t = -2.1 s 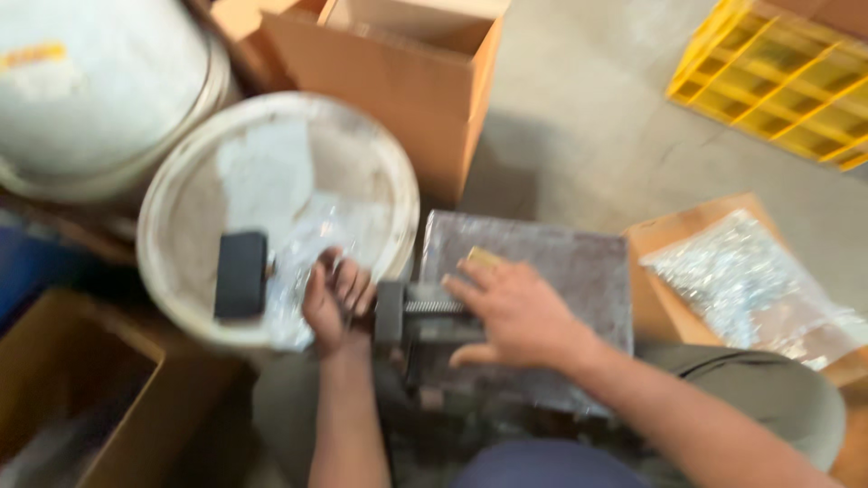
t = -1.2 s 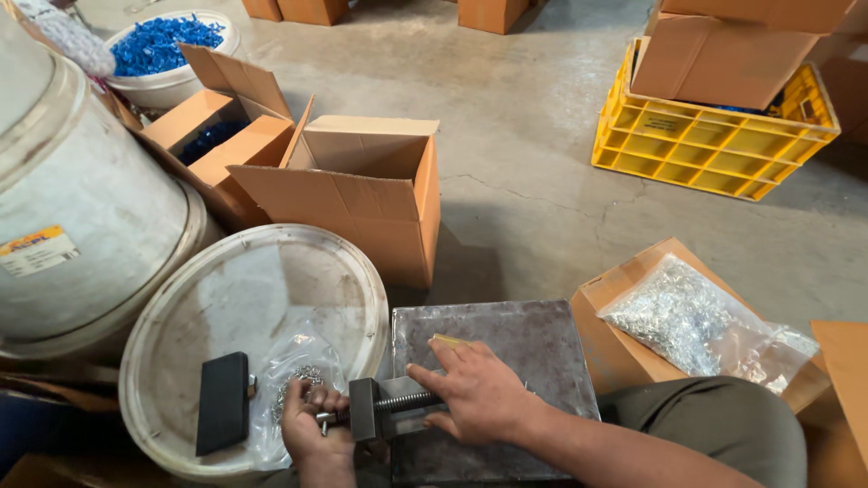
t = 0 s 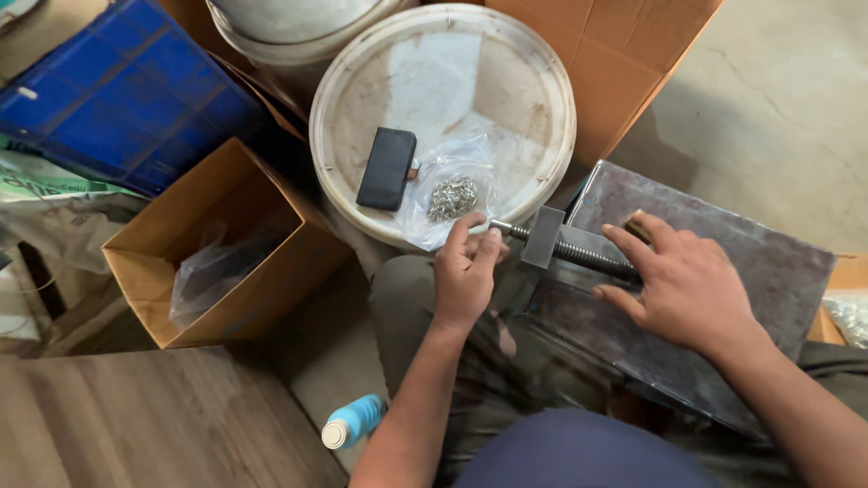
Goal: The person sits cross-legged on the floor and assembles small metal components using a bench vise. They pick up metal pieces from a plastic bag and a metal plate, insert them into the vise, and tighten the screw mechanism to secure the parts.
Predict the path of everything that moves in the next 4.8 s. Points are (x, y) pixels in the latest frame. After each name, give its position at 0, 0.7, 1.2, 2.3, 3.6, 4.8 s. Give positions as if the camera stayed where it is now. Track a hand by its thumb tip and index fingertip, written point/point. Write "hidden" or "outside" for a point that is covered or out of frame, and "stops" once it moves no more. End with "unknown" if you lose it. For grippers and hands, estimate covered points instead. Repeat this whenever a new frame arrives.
handful of small metal pins: hidden hidden (693, 333) (637, 333) (597, 335) (601, 339)
left hand: (493, 233)/(489, 219) (496, 230)/(495, 213) (587, 332)/(609, 338) (614, 307)/(649, 323) (585, 313)/(601, 325) (591, 315)/(605, 324)
right hand: (601, 292)/(610, 227) (594, 293)/(601, 227) (709, 270)/(697, 247) (721, 340)/(709, 312) (665, 332)/(677, 324) (649, 355)/(640, 330)

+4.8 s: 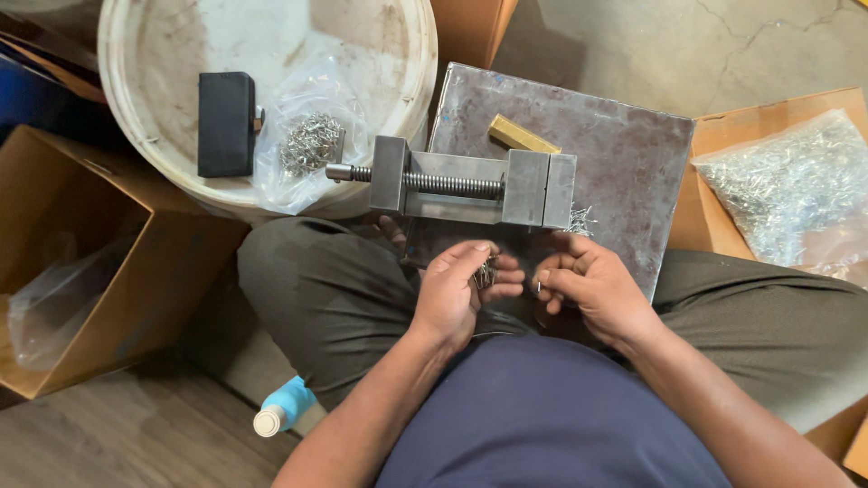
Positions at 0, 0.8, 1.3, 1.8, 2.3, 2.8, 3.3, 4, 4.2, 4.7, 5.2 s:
handful of small metal pins: (484, 274) (492, 266) (485, 255) hidden hidden hidden hidden hidden hidden hidden hidden
left hand: (482, 245)/(498, 251) (486, 239)/(502, 239) (514, 253)/(516, 248) (418, 228)/(426, 226) (264, 87)/(294, 99) (250, 109)/(271, 112) (571, 276)/(585, 287) (545, 257)/(559, 272) (543, 260)/(561, 273) (544, 282)/(555, 291) (540, 276)/(556, 284)
right hand: (544, 273)/(536, 248) (541, 288)/(530, 250) (537, 297)/(526, 265) (588, 259)/(591, 235) (590, 267)/(591, 247) (580, 266)/(586, 233) (590, 275)/(627, 226) (575, 276)/(568, 247) (573, 278)/(565, 250) (571, 290)/(566, 282) (559, 289)/(557, 282)

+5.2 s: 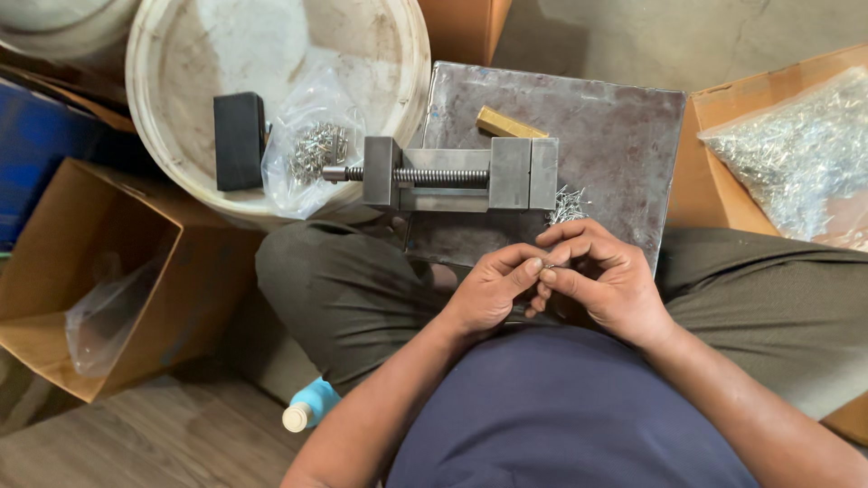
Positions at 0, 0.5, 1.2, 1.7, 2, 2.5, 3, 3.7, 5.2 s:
left hand: (534, 262)/(553, 269) (535, 261)/(558, 263) (369, 215)/(378, 222) (291, 133)/(289, 132) (296, 203)/(293, 207) (483, 251)/(474, 256) (498, 262)/(487, 256) (503, 257)/(503, 254) (339, 155)/(351, 149)
right hand: (552, 273)/(550, 266) (547, 272)/(547, 265) (615, 237)/(615, 230) (621, 206)/(622, 204) (594, 204)/(599, 182) (566, 220)/(560, 201) (584, 200)/(586, 193) (604, 218)/(599, 207) (611, 209)/(608, 202)

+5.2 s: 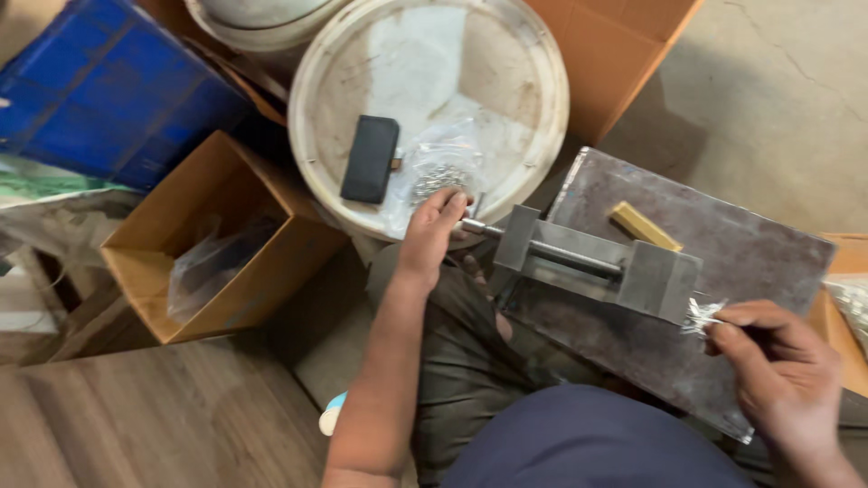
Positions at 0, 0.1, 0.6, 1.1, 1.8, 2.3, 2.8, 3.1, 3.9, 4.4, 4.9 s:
small metal pin: hidden hidden (687, 307) (678, 284) (674, 277) (671, 272) (669, 282) stops
small metal pin: hidden hidden hidden hidden hidden hidden hidden hidden (707, 269) (675, 255) (687, 262)
left hand: (457, 195)/(466, 190) (466, 203)/(478, 195) (463, 237)/(470, 232) (477, 248)/(481, 216) (476, 226)/(481, 214) (462, 212)/(474, 202) (439, 195)/(460, 199) (432, 192)/(452, 196) stops
right hand: (719, 330)/(718, 322) (719, 328)/(721, 322) (699, 320)/(700, 311) (692, 292)/(696, 285) (687, 289)/(688, 281) (688, 288)/(684, 273) (718, 295)/(718, 285) (692, 293)/(688, 283) (721, 274)/(723, 267) (679, 258)/(688, 252) (695, 261)/(704, 258)

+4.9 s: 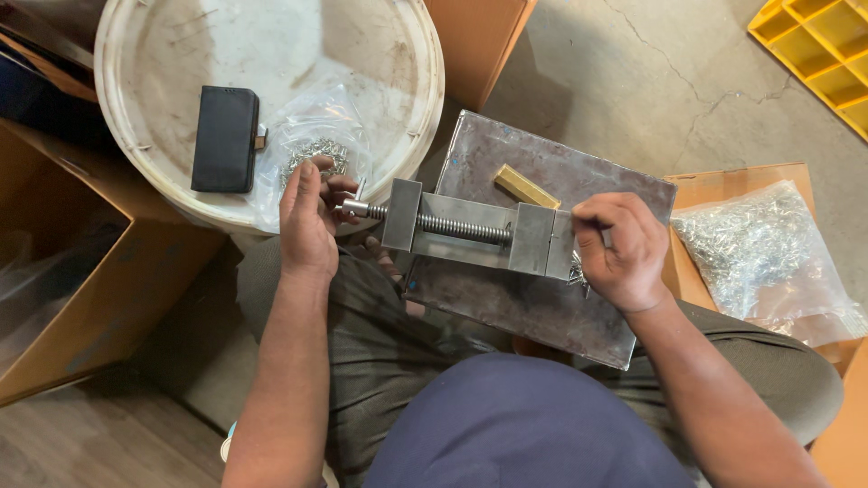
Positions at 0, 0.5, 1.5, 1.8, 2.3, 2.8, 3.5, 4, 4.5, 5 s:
small metal pin: (571, 214) (561, 249) (541, 318) (575, 262) (561, 240) (558, 230) stops
left hand: (304, 168)/(329, 164) (536, 327)/(533, 308) (542, 329)/(534, 325) (536, 317)/(527, 308) (530, 315)/(522, 297) (523, 308)/(513, 301) (525, 314)/(512, 306) (527, 313)/(516, 302) (522, 317)/(512, 305) (531, 323)/(527, 296)
right hand: (577, 212)/(585, 208) (555, 303)/(572, 298) (552, 321)/(554, 310) (584, 264)/(590, 257) (571, 246)/(573, 233) (606, 258)/(606, 245) (588, 260)/(591, 251) (558, 302)/(552, 273) (579, 307)/(580, 291) (575, 318)/(582, 314)

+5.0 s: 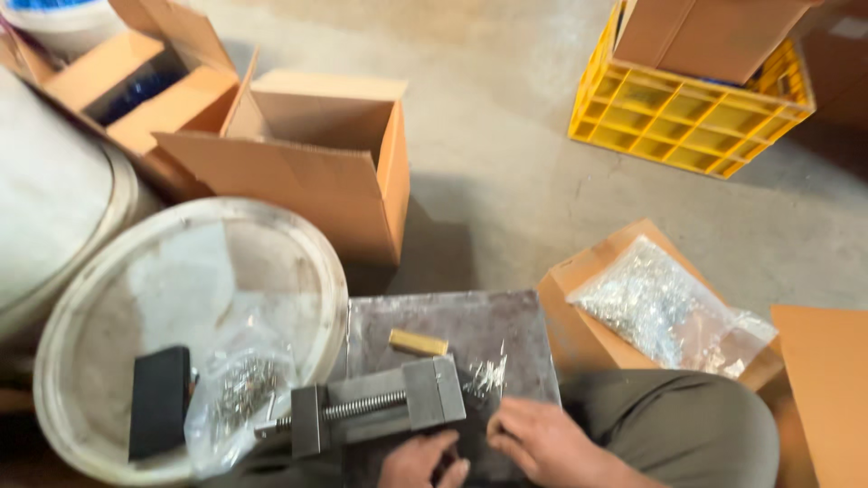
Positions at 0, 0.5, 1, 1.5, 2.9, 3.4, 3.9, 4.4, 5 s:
small metal pin: (468, 402) (459, 386) (450, 368) (438, 374) (420, 372) (420, 372) hidden hidden hidden
small metal pin: hidden hidden hidden hidden (474, 415) (470, 416) (466, 438) (461, 461) (432, 373)
left hand: (466, 461)/(455, 432) (467, 451)/(465, 439) (450, 470)/(443, 430) (447, 469)/(442, 437) (465, 466)/(462, 429) (458, 464)/(459, 432) (456, 466)/(458, 432) (462, 473)/(454, 470) (460, 478)/(451, 444)
right hand: (494, 442)/(499, 435) (468, 458)/(470, 451) (453, 381)/(450, 372) (438, 385)/(432, 375) (485, 433)/(476, 418) (482, 423)/(476, 412) (479, 445)/(480, 433) (474, 466)/(471, 454) (444, 371)/(441, 362)

